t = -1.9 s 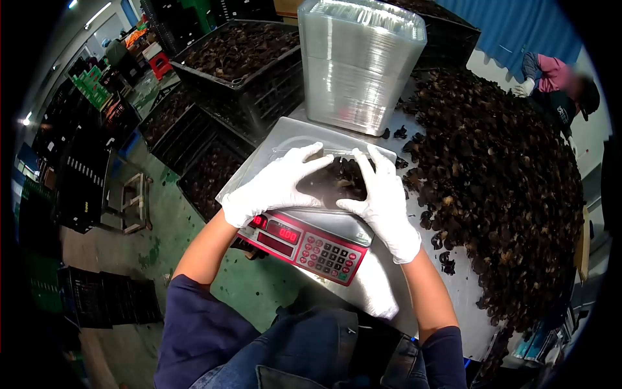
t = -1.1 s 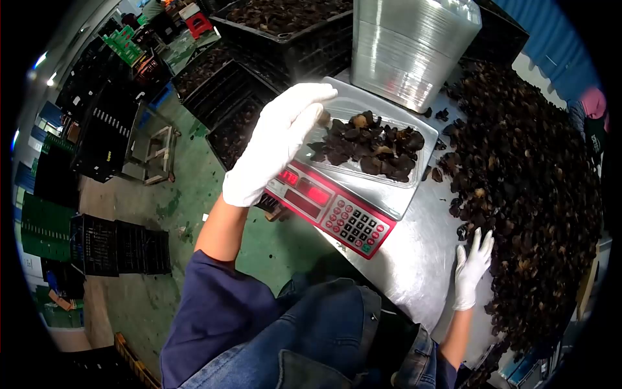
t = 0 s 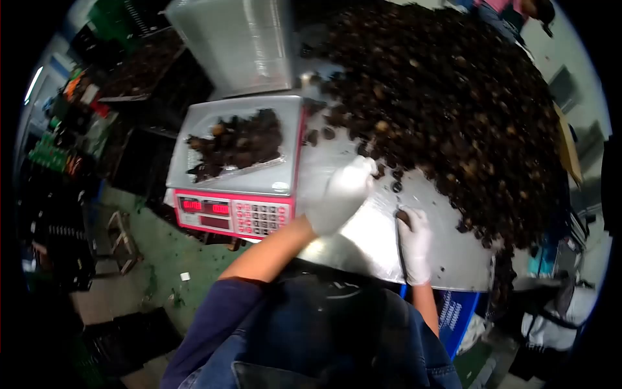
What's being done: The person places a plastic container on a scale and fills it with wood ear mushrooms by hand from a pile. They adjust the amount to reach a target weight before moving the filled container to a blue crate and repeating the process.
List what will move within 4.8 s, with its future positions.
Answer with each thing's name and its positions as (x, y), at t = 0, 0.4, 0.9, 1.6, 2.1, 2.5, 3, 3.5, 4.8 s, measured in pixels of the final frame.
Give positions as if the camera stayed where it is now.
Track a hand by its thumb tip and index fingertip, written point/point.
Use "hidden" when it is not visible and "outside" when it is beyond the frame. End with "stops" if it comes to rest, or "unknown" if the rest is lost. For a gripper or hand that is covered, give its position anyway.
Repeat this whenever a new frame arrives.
clear plastic tray of mushrooms: (236, 144) (236, 144) (234, 146) (357, 179) (466, 304) (475, 290) (490, 283) stops
left hand: (369, 177)/(370, 175) (186, 152)/(182, 143) (184, 156)/(181, 145) (294, 166)/(303, 147) (476, 271)/(480, 256) (442, 132)/(458, 106) outside outside (454, 117)/(472, 117)
right hand: (401, 222)/(403, 211) (333, 176)/(332, 155) (264, 121)/(276, 94) (434, 193)/(421, 176) (479, 328)/(477, 316) (482, 323)/(481, 309) (501, 315)/(501, 304) (506, 317)/(507, 305) (516, 307)/(518, 304)

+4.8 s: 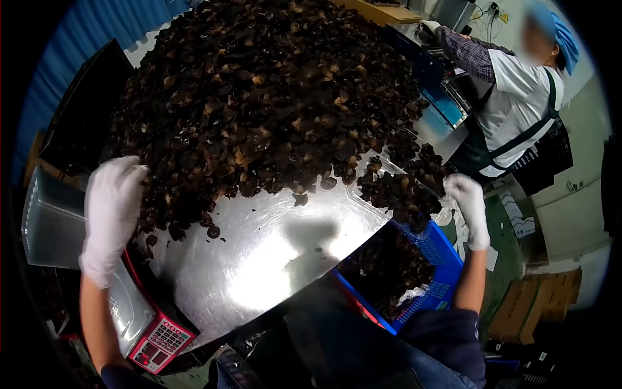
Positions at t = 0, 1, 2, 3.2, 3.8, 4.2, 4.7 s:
clear plastic tray of mushrooms: (398, 194) (398, 194) (428, 183) (421, 144) stops
left hand: (131, 187)/(138, 169) (419, 145)/(418, 137) (400, 185)/(401, 184) (341, 159)/(347, 140) (255, 230)/(251, 210) (248, 251)/(243, 224) (313, 254)/(309, 249)
right hand: (447, 191)/(446, 187) (447, 252)/(449, 246) (470, 191)/(467, 185) (363, 88)/(371, 91) (258, 149)/(275, 143) (217, 178)/(231, 142) (356, 112)/(372, 101)

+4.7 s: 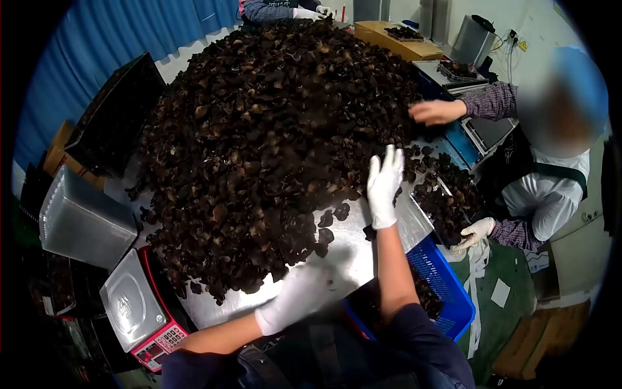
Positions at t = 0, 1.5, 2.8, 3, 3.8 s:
left hand: (322, 286)/(320, 281) (348, 286)/(349, 268) (215, 374)/(224, 378) (246, 381)/(251, 384) (240, 356)/(245, 359)
right hand: (375, 157)/(390, 146) (346, 174)/(354, 165) (361, 222)/(372, 204) (342, 250)/(362, 229) (319, 205)/(317, 188)

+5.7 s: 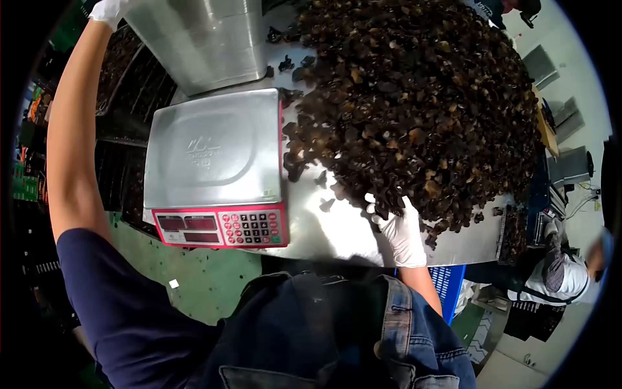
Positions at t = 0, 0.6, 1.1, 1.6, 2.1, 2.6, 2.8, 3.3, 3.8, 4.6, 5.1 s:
clear plastic tray of mushrooms: hidden (206, 137) (212, 166) stops
large brown wood ear mushroom: (386, 202) (361, 180) (235, 166) stops
handful of dark wood ear mushrooms: hidden hidden hidden hidden hidden hidden hidden (396, 179) (404, 168) (363, 135) (205, 157)
left hand: outside (211, 186)/(224, 169) (222, 210)/(227, 197) (329, 227)/(329, 205) (338, 238)/(341, 208) (373, 131)/(377, 125) (371, 149)/(372, 141) (382, 192)/(395, 144) (392, 167)/(396, 162) (332, 143)/(330, 137) (197, 170)/(193, 151)
right hand: (398, 190)/(381, 186) (378, 176)/(357, 164) (310, 146)/(313, 122) (307, 147)/(303, 141) (420, 260)/(414, 251) (426, 194)/(439, 170) (427, 189)/(430, 184) (392, 192)/(410, 155) (408, 172)/(406, 160) (368, 143)/(352, 126) (216, 150)/(211, 148)

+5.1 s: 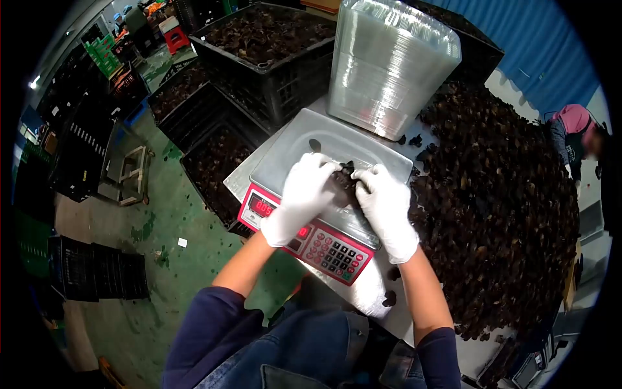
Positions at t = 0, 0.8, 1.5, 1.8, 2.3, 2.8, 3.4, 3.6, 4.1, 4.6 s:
clear plastic tray of mushrooms: (342, 179) (354, 181) (370, 182) (370, 182) (361, 178) stops
handful of dark wood ear mushrooms: (344, 181) (369, 184) (361, 179) stops
left hand: (328, 185)/(338, 170) (371, 211)/(365, 165) (343, 157)/(343, 155) (331, 165)/(333, 153) (254, 152)/(251, 146) (386, 304)/(395, 297) (394, 283)/(395, 281) (420, 253)/(422, 250) (419, 176)/(418, 166) (412, 274)/(413, 272)
right hand: (361, 183)/(357, 178) (391, 166)/(401, 151) (439, 209)/(437, 200) (432, 208)/(431, 201) (424, 240)/(435, 220) (437, 260)/(440, 253) (415, 281)/(420, 273) (419, 281)/(419, 281) (415, 281)/(426, 267) (433, 283)/(442, 271)

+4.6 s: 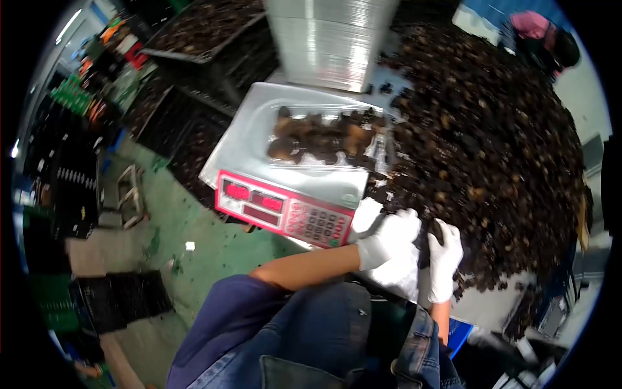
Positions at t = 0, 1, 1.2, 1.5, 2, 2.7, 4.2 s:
clear plastic tray of mushrooms: (328, 138) (328, 138) (328, 138) (328, 138) (332, 136) (326, 137) (503, 308)
left hand: (406, 229)/(407, 226) (411, 212)/(413, 199) (415, 216)/(422, 203) (339, 139)/(353, 126) (312, 103)/(317, 96) (270, 93)/(274, 83) outside
right hand: (432, 236)/(438, 221) (449, 228)/(454, 216) (451, 224)/(457, 211) (424, 177)/(431, 160) (400, 155)/(410, 136) (416, 151)/(415, 135) (504, 348)/(503, 340)

